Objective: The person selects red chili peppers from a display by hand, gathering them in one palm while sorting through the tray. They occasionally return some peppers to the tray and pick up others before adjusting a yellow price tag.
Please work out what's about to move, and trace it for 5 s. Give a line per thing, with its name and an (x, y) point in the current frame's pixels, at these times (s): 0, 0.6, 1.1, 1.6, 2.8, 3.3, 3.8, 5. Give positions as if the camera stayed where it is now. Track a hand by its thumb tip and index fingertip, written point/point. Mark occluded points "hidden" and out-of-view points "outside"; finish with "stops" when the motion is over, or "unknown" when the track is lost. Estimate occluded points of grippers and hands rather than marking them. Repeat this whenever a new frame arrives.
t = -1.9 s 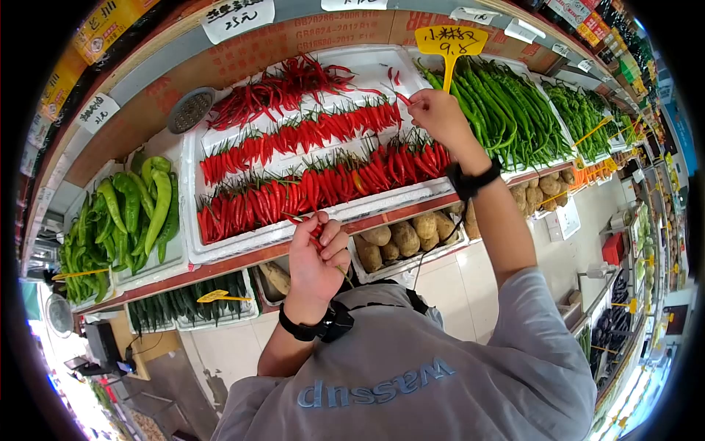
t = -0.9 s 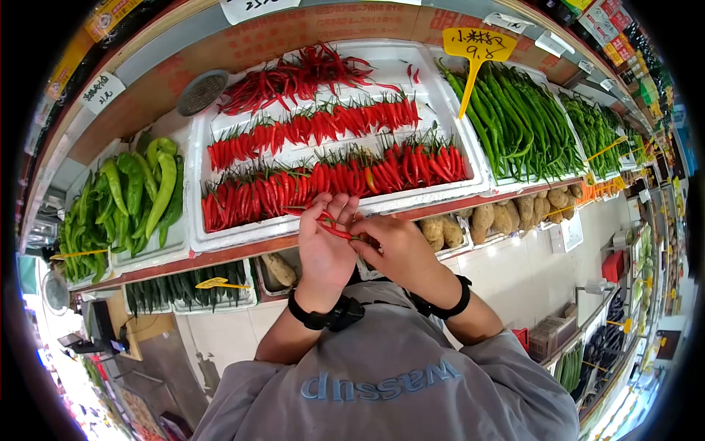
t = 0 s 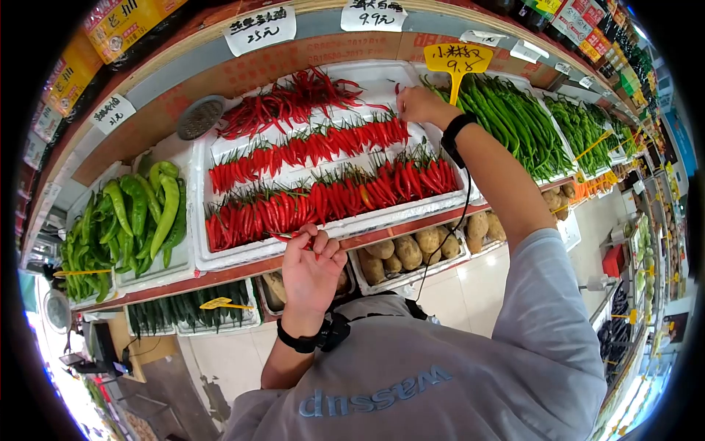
small bunch of red chili peppers: (306, 238) (318, 237) (356, 230) (348, 213) (337, 226) (355, 225) (376, 180) hidden
single red chili pepper: hidden hidden (346, 213) (391, 104) (404, 121) hidden hidden hidden
left hand: (307, 230)/(312, 231) (320, 228)/(327, 223) (370, 239)/(373, 226) (343, 221)/(353, 207) (333, 231)/(343, 217) (342, 228)/(347, 219) (350, 224)/(355, 216) (331, 238)/(342, 234)
right hand: (408, 114)/(404, 111) (409, 115)/(401, 109) (353, 223)/(358, 210) (386, 119)/(393, 121) (414, 123)/(409, 122) (369, 175)/(369, 170) (377, 159)/(382, 161) (409, 122)/(417, 123)

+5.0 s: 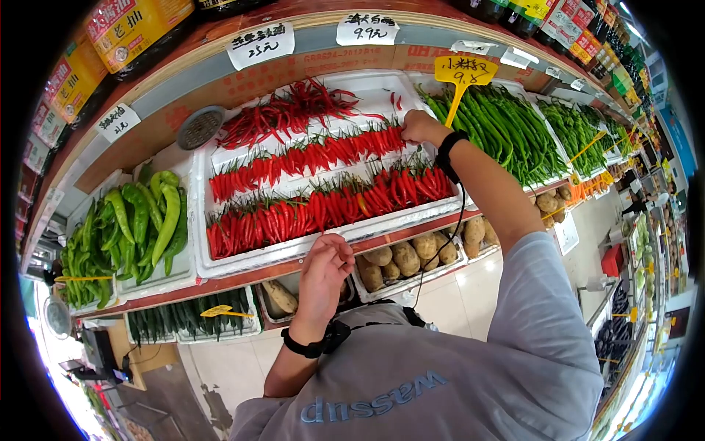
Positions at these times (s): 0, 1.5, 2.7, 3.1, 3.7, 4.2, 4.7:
handful of red chili peppers: hidden hidden (290, 103) (293, 85) (319, 234) (336, 246) (334, 252)
left hand: (329, 245)/(340, 241) (252, 260)/(262, 259) (239, 260)/(248, 256) (246, 249)/(259, 244) (286, 221)/(314, 203) (313, 227)/(336, 210) (319, 233)/(340, 232)
right hand: (405, 131)/(412, 131) (279, 116)/(297, 109) (281, 89)/(285, 93) (286, 66)/(289, 73) (309, 240)/(312, 219) (348, 237)/(347, 227) (416, 141)/(417, 139)

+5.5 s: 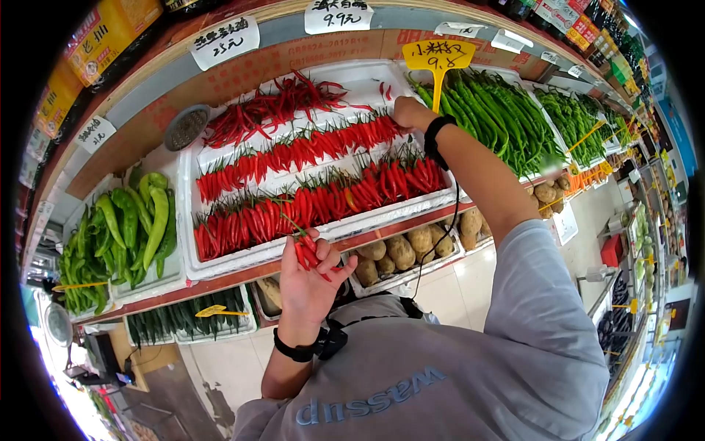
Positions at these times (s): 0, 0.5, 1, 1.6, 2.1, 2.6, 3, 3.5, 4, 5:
yellow price tag on a stake: (438, 61) (438, 61) (438, 61) (438, 61) (438, 61) (438, 61) (459, 65) (543, 99) (525, 86) (494, 62)
handful of red chili peppers: (307, 252) (321, 245) (337, 255) (327, 256) (309, 262) (340, 257) (362, 261) (390, 259) (415, 254) (417, 246)
single red chili pepper: hidden hidden (334, 246) (399, 125) stops
left hand: (292, 234)/(315, 231) (310, 229)/(329, 226) (324, 231)/(336, 219) (319, 230)/(326, 227) (303, 237)/(310, 232) (339, 236)/(348, 232) (361, 241)/(369, 239) (385, 240)/(395, 236) (411, 240)/(420, 235) (413, 230)/(422, 225)
right hand: (400, 119)/(404, 118) (362, 149)/(364, 146) (347, 262)/(341, 249) (395, 112)/(398, 114) (407, 126)/(408, 116) (441, 122)/(451, 120) (445, 105)/(445, 105) (491, 127)/(485, 125) (481, 116)/(476, 116) (462, 105)/(462, 107)

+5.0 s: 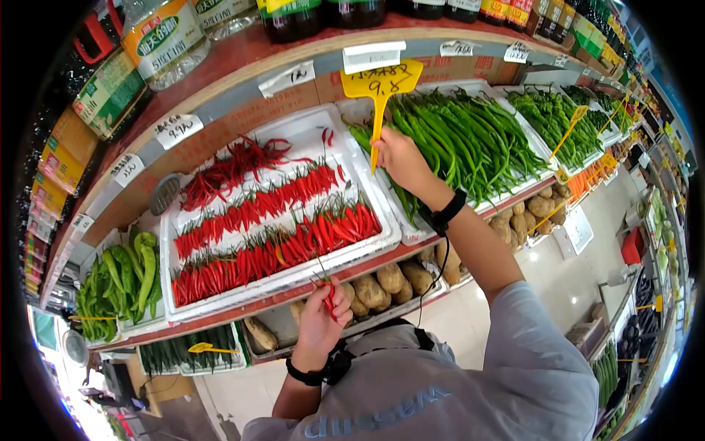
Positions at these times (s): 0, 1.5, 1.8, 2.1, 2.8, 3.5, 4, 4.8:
yellow price tag on a stake: (381, 85) (374, 103) stops
handful of red chili peppers: (329, 300) (333, 290) (314, 279) (294, 299) (245, 312) (252, 292) (237, 299) hidden
left hand: (325, 284)/(334, 279) (322, 275)/(333, 262) (300, 266)/(310, 250) (281, 275)/(294, 258) (242, 289)/(247, 288) (245, 283)/(252, 278) (227, 290)/(240, 284) (238, 287)/(262, 265)
right hand: (376, 141)/(378, 143) (378, 163)/(382, 154) (327, 278)/(335, 270) (323, 244)/(328, 239) (311, 170)/(323, 166) (275, 245)/(283, 239) (324, 158)/(340, 150) (305, 187)/(310, 182)

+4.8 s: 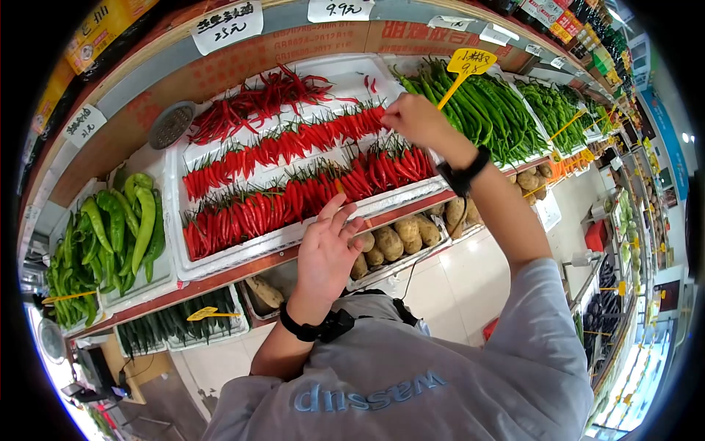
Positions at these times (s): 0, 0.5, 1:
left hand: (326, 216)/(342, 194) (291, 234)/(307, 222) (295, 233)/(306, 227)
right hand: (384, 120)/(386, 118) (394, 102)/(395, 100) (392, 112)/(395, 105)

